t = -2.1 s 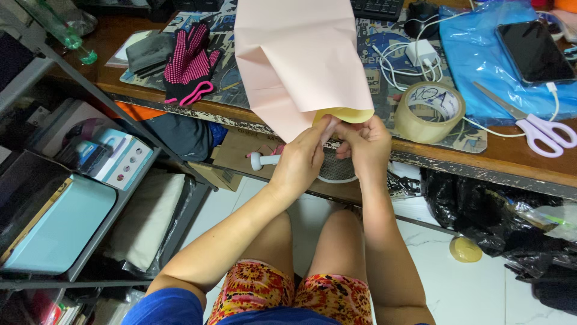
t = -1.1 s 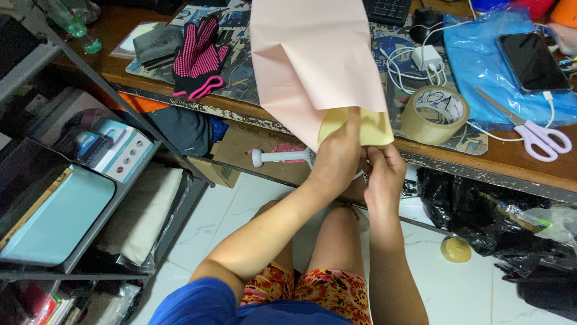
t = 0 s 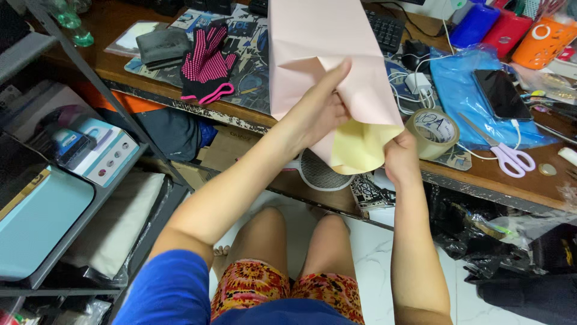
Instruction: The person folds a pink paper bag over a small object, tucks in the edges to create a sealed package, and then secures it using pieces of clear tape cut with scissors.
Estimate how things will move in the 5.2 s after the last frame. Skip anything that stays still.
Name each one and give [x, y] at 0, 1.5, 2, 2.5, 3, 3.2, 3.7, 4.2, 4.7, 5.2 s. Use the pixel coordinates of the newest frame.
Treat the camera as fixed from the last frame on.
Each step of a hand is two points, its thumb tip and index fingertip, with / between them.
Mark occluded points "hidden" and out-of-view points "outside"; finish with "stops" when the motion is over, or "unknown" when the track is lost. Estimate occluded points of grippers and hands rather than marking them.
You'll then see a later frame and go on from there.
left hand: [341, 72]/[359, 73] [326, 160]/[341, 127] [323, 149]/[355, 128] [328, 150]/[356, 146] [348, 143]/[366, 122] [343, 152]/[366, 126] [347, 161]/[369, 147] [334, 164]/[356, 121] [329, 157]/[349, 148] [335, 159]/[330, 136]
right hand: [380, 133]/[378, 121] [391, 133]/[389, 123] [379, 172]/[377, 157] [396, 149]/[395, 142] [389, 116]/[388, 106] [386, 116]/[385, 108] [378, 112]/[376, 102] [379, 113]/[376, 102] [366, 104]/[364, 94] [357, 99]/[357, 89]

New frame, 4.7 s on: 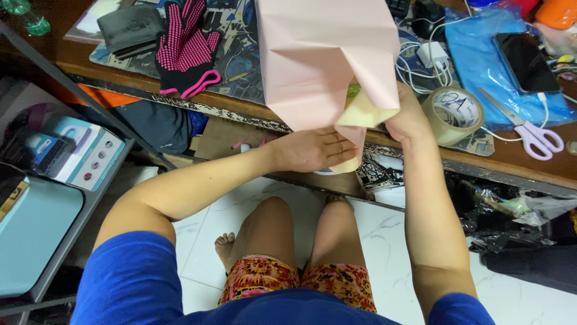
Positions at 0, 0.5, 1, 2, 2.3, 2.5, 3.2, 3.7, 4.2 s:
box wrapped in pink paper: [328, 65] [329, 60] [325, 55] [324, 47] [324, 42] [331, 42] [328, 35] [323, 32] [321, 45]
left hand: [331, 160]/[353, 149] [339, 166]/[331, 141] [306, 100]/[309, 90] [351, 104]/[361, 76] [337, 133]/[350, 100] [321, 78]/[334, 44] [344, 78]/[357, 67] [349, 78]/[356, 70] [300, 107]/[280, 88]
right hand: [370, 96]/[367, 84] [359, 92]/[359, 79] [342, 95]/[343, 87] [325, 99]/[327, 87] [324, 111]/[321, 97] [318, 99]/[319, 87] [311, 95]/[313, 84] [317, 79]/[310, 69] [306, 95]/[302, 88]

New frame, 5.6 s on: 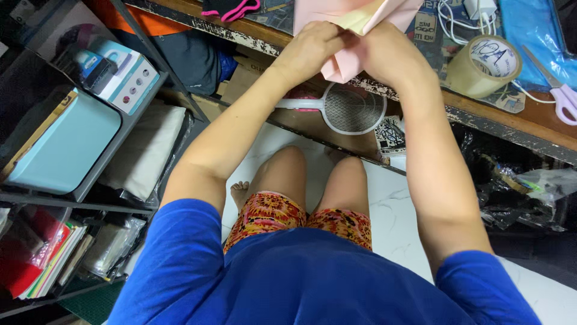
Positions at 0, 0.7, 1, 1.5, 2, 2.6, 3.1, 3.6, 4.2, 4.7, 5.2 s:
box wrapped in pink paper: [356, 18] [349, 32] [356, 30] [359, 15] outside outside outside outside outside outside outside
left hand: [334, 52]/[347, 44] [342, 20]/[350, 12] [331, 4]/[343, 13] [338, 42]/[342, 24] [323, 74]/[341, 57] [321, 59]/[316, 25] [327, 66]/[342, 45] [362, 78]/[367, 53] [335, 72]/[364, 54] [338, 82]/[346, 75] [354, 87]/[366, 54]
right hand: [352, 44]/[345, 30] [333, 109]/[337, 78] [342, 109]/[343, 79] [336, 106]/[340, 104] [337, 110]/[328, 96] [371, 82]/[381, 48] [396, 85]/[406, 80] [387, 88]/[407, 79] [335, 112]/[336, 88] [362, 38]/[358, 28] [382, 39]/[374, 35]

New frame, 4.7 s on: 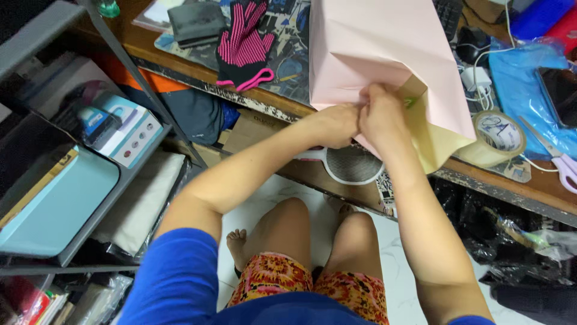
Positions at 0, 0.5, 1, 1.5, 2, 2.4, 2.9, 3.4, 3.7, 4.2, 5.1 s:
box wrapped in pink paper: [383, 65] [387, 55] [389, 62] [405, 65] [404, 64] [401, 64] [399, 60] [398, 63] stops
left hand: [347, 138]/[354, 132] [363, 143]/[372, 112] [377, 125]/[391, 100] [406, 104]/[409, 99] [393, 77]/[400, 93] [391, 85]/[398, 93] [359, 155]/[400, 116] [370, 145]/[398, 115] [372, 145]/[397, 115] [377, 148]/[400, 108] [378, 144]/[402, 111]
right hand: [371, 102]/[366, 93] [390, 105]/[382, 100] [372, 140]/[367, 119] [397, 148]/[391, 124] [356, 136]/[360, 110] [380, 147]/[382, 124] [403, 153]/[408, 125] [389, 148]/[390, 128] [396, 159]/[395, 139] [416, 163]/[437, 121] [409, 152]/[417, 120]

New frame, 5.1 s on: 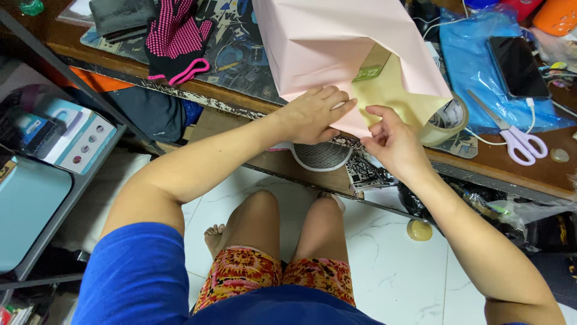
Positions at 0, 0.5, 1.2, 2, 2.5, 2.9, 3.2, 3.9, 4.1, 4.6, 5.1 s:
left hand: [333, 136]/[354, 101] [340, 139]/[354, 103] [345, 141]/[360, 108] [346, 136]/[375, 119] [344, 132]/[361, 121] [348, 130]/[360, 120] [350, 131]/[360, 122] [343, 112]/[359, 95] [323, 136]/[340, 87] [327, 137]/[331, 90] [333, 140]/[345, 100]
right hand: [364, 143]/[370, 109] [367, 129]/[364, 115] [372, 129]/[366, 111] [385, 136]/[380, 112] [373, 140]/[377, 101] [368, 132]/[367, 116] [370, 130]/[371, 125] [366, 118]/[366, 120] [361, 116]/[359, 113] [360, 122]/[355, 114] [360, 123]/[360, 108]

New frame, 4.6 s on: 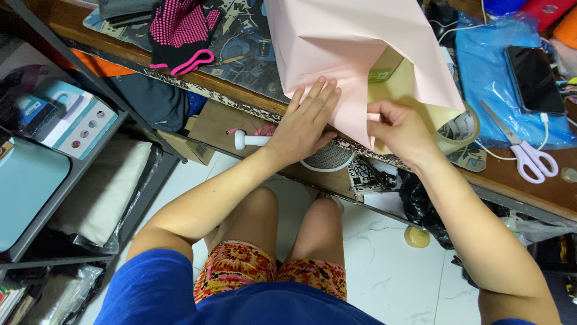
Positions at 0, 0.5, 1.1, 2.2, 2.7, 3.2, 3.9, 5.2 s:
box wrapped in pink paper: [361, 52] [359, 53] [358, 56] [355, 53] [353, 53] [352, 57] [353, 56] [352, 43]
left hand: [331, 138]/[338, 90] [337, 141]/[352, 101] [335, 136]/[356, 111] [323, 146]/[343, 106] [332, 141]/[352, 108] [339, 130]/[351, 111] [304, 146]/[331, 102] [311, 140]/[325, 108]
right hand: [366, 125]/[362, 115] [366, 125]/[367, 109] [370, 141]/[382, 110] [349, 128]/[349, 116] [355, 149]/[355, 133] [439, 151]/[461, 118] [339, 148]/[335, 126] [371, 80]/[373, 71]

